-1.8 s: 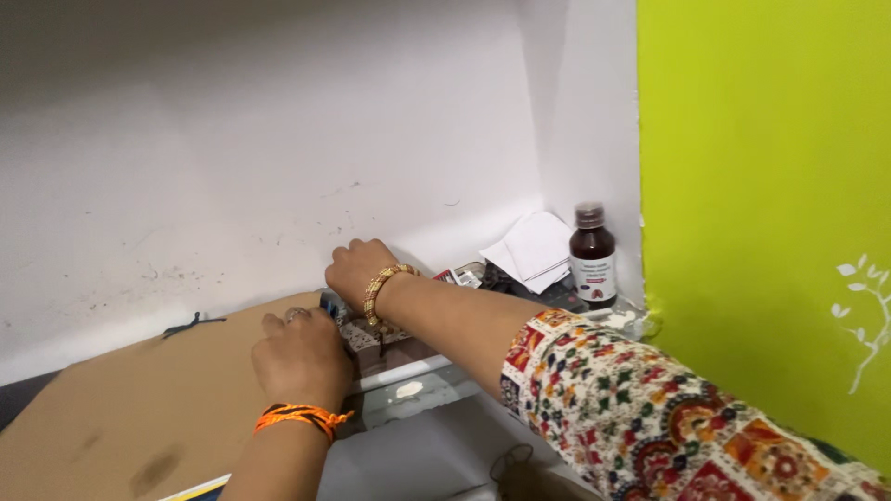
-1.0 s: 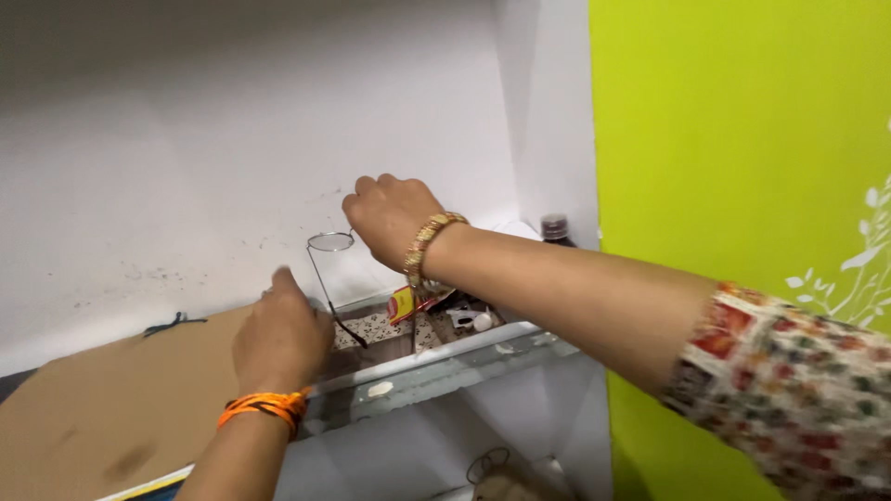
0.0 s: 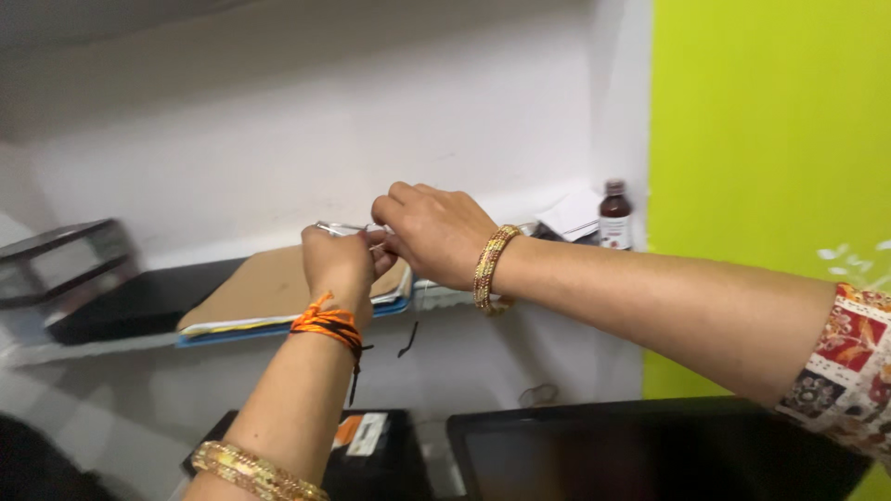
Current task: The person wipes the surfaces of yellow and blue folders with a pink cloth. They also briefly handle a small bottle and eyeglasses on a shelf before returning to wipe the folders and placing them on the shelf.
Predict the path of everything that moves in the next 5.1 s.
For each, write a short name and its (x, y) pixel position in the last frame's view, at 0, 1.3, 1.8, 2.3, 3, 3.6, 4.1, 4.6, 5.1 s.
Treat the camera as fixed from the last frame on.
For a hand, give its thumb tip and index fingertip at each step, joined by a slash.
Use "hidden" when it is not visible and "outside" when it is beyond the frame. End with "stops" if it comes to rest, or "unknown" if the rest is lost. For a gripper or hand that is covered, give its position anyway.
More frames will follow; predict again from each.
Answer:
wire-frame eyeglasses: (365, 231) (59, 266) (200, 250) (497, 172) hidden hidden hidden (558, 189) (558, 189)
left hand: (356, 237)/(353, 228) (83, 298)/(105, 306) (233, 238)/(229, 248) (467, 211)/(468, 198) (515, 240)/(515, 214) (488, 260)/(473, 249) (519, 244)/(509, 235) (485, 229)/(491, 211) (398, 242)/(407, 208)
right hand: (386, 244)/(385, 224) (135, 268)/(136, 260) (256, 226)/(254, 241) (521, 154)/(521, 158) (550, 217)/(556, 206) (530, 225)/(533, 219) (525, 236)/(526, 224) (498, 238)/(495, 226) (419, 261)/(412, 238)

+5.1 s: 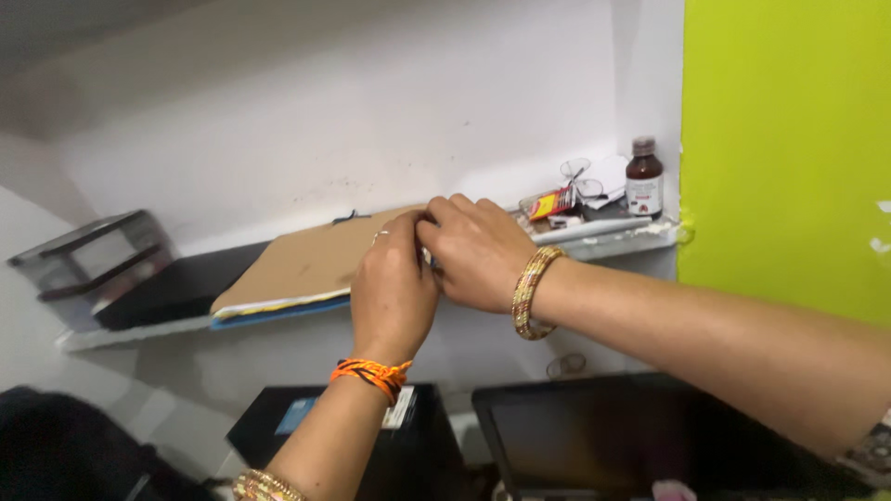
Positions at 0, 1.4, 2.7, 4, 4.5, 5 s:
stack of white paper sheets: hidden outside outside outside outside (272, 379)
left hand: (419, 250)/(425, 216) outside outside outside outside (248, 441)/(249, 423)
right hand: (439, 265)/(432, 243) outside outside outside outside (395, 359)/(386, 318)

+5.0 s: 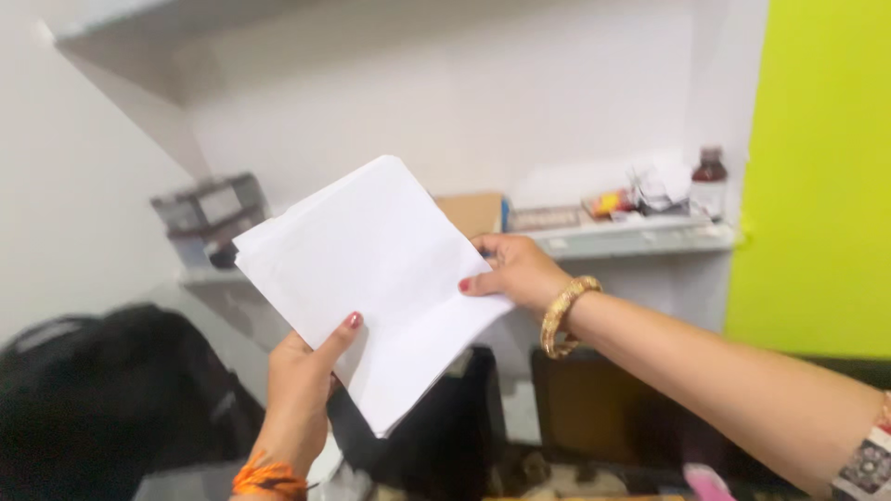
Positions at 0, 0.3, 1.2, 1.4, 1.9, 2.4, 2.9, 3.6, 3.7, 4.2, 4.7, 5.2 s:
stack of white paper sheets: (370, 287) (300, 225) (203, 161) (207, 170) (197, 179) (280, 164) (550, 154) (535, 204) (536, 204) (531, 200) (532, 200) (526, 187)
left hand: (351, 323)/(348, 318) (256, 229)/(265, 228) (144, 167)/(147, 178) (153, 186)/(142, 177) (157, 194)/(155, 186) (215, 170)/(233, 180) (460, 198)/(467, 187) (512, 231)/(516, 223) (509, 235)/(514, 236) (514, 239)/(521, 216) (523, 239)/(529, 217) (470, 228)/(471, 227)
right hand: (463, 288)/(457, 261) (365, 203)/(365, 184) (239, 166)/(251, 159) (233, 179)/(243, 175) (220, 180)/(227, 182) (316, 175)/(326, 163) (587, 161)/(595, 148) (567, 214)/(588, 205) (571, 219)/(590, 212) (546, 228)/(554, 210) (558, 234)/(558, 227) (481, 238)/(494, 230)

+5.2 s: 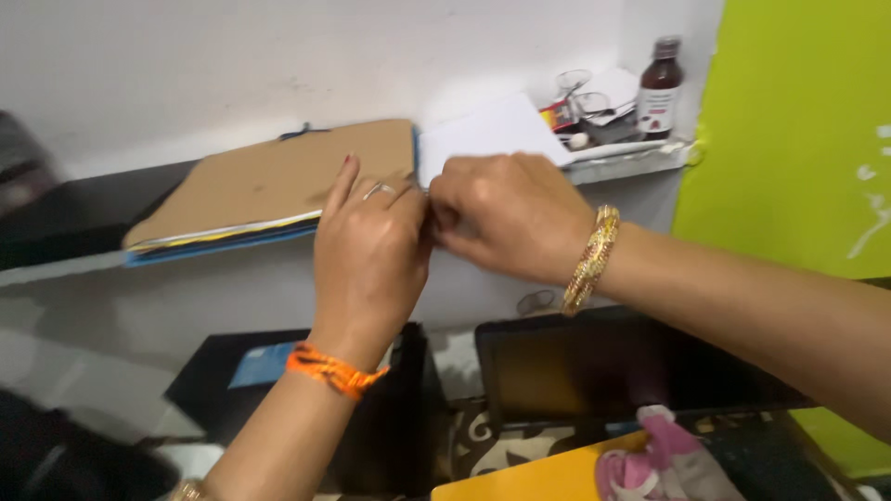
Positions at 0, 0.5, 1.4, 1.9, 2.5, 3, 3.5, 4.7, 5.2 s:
pink and white cloth: (660, 465) (660, 465) (655, 465) (631, 473) (639, 500) outside outside outside (630, 476)
left hand: (424, 220)/(426, 219) (322, 405)/(318, 396) outside outside outside/(498, 499) outside/(495, 498) outside outside/(503, 488) outside/(500, 496)
right hand: (440, 231)/(458, 217) (339, 416)/(352, 397) (675, 500)/(649, 445) outside/(595, 451) outside/(598, 483) outside outside outside outside/(604, 462)

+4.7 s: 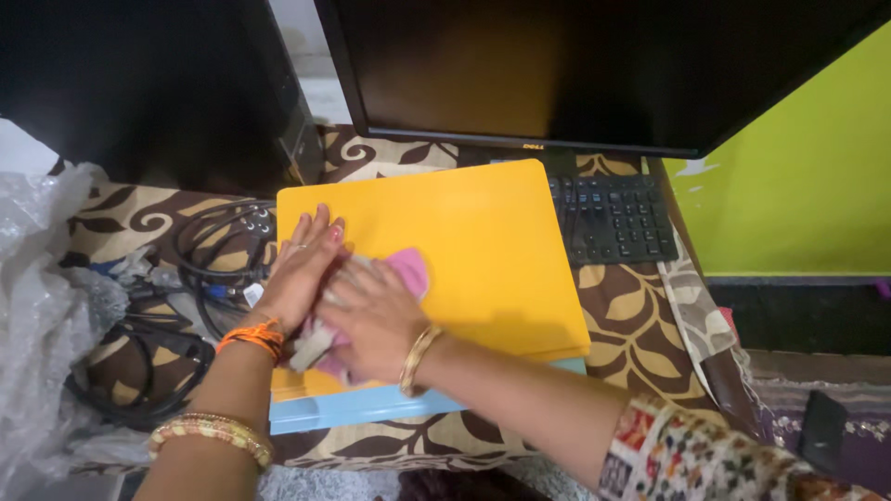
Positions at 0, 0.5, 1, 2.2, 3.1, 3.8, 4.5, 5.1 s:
pink and white cloth: (362, 312) (463, 212) (468, 213) (404, 195) (374, 225) (427, 219) (453, 239) (496, 236)
left hand: (334, 239)/(340, 219) (358, 262)/(328, 216) (349, 267)/(330, 216) (358, 265)/(327, 222) (355, 266)/(327, 220) (349, 265)/(320, 222) (352, 265)/(316, 227) (348, 265)/(313, 227)
right hand: (339, 362)/(312, 315) (458, 246)/(442, 199) (447, 252)/(448, 196) (385, 221)/(386, 169) (365, 269)/(360, 207) (431, 270)/(413, 211) (443, 285)/(434, 220) (490, 275)/(468, 220)

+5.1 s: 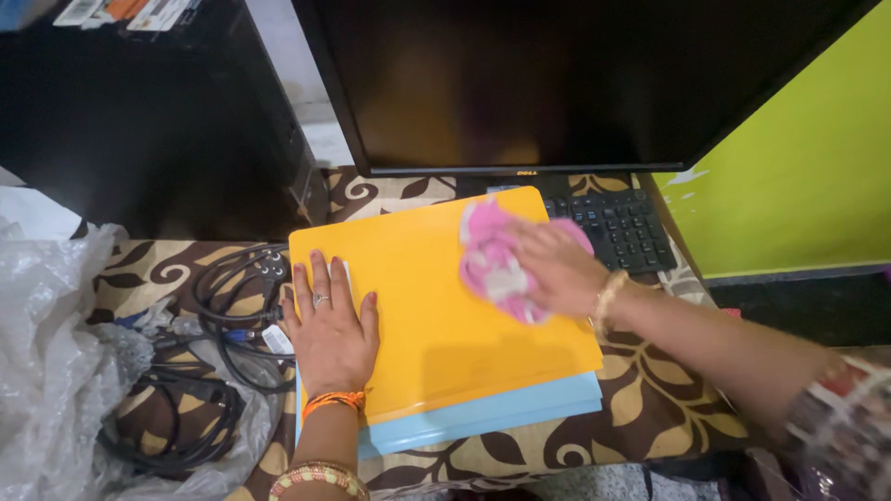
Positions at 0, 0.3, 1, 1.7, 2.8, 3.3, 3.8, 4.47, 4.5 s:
pink and white cloth: (515, 259) (502, 314) (472, 378) (477, 397) (483, 246) (467, 385) (484, 368) (371, 261) (384, 255)
left hand: (371, 297)/(335, 262) (371, 298)/(336, 263) (372, 302)/(336, 260) (366, 309)/(331, 267) (368, 306)/(330, 268) (370, 314)/(333, 273) (372, 310)/(335, 269) (374, 311)/(340, 283) (374, 309)/(340, 281)
right hand: (512, 298)/(486, 245) (511, 370)/(472, 306) (491, 413)/(452, 411) (494, 453)/(457, 429) (466, 276)/(468, 221) (480, 435)/(439, 372) (490, 429)/(458, 359) (365, 292)/(355, 242) (373, 289)/(362, 239)

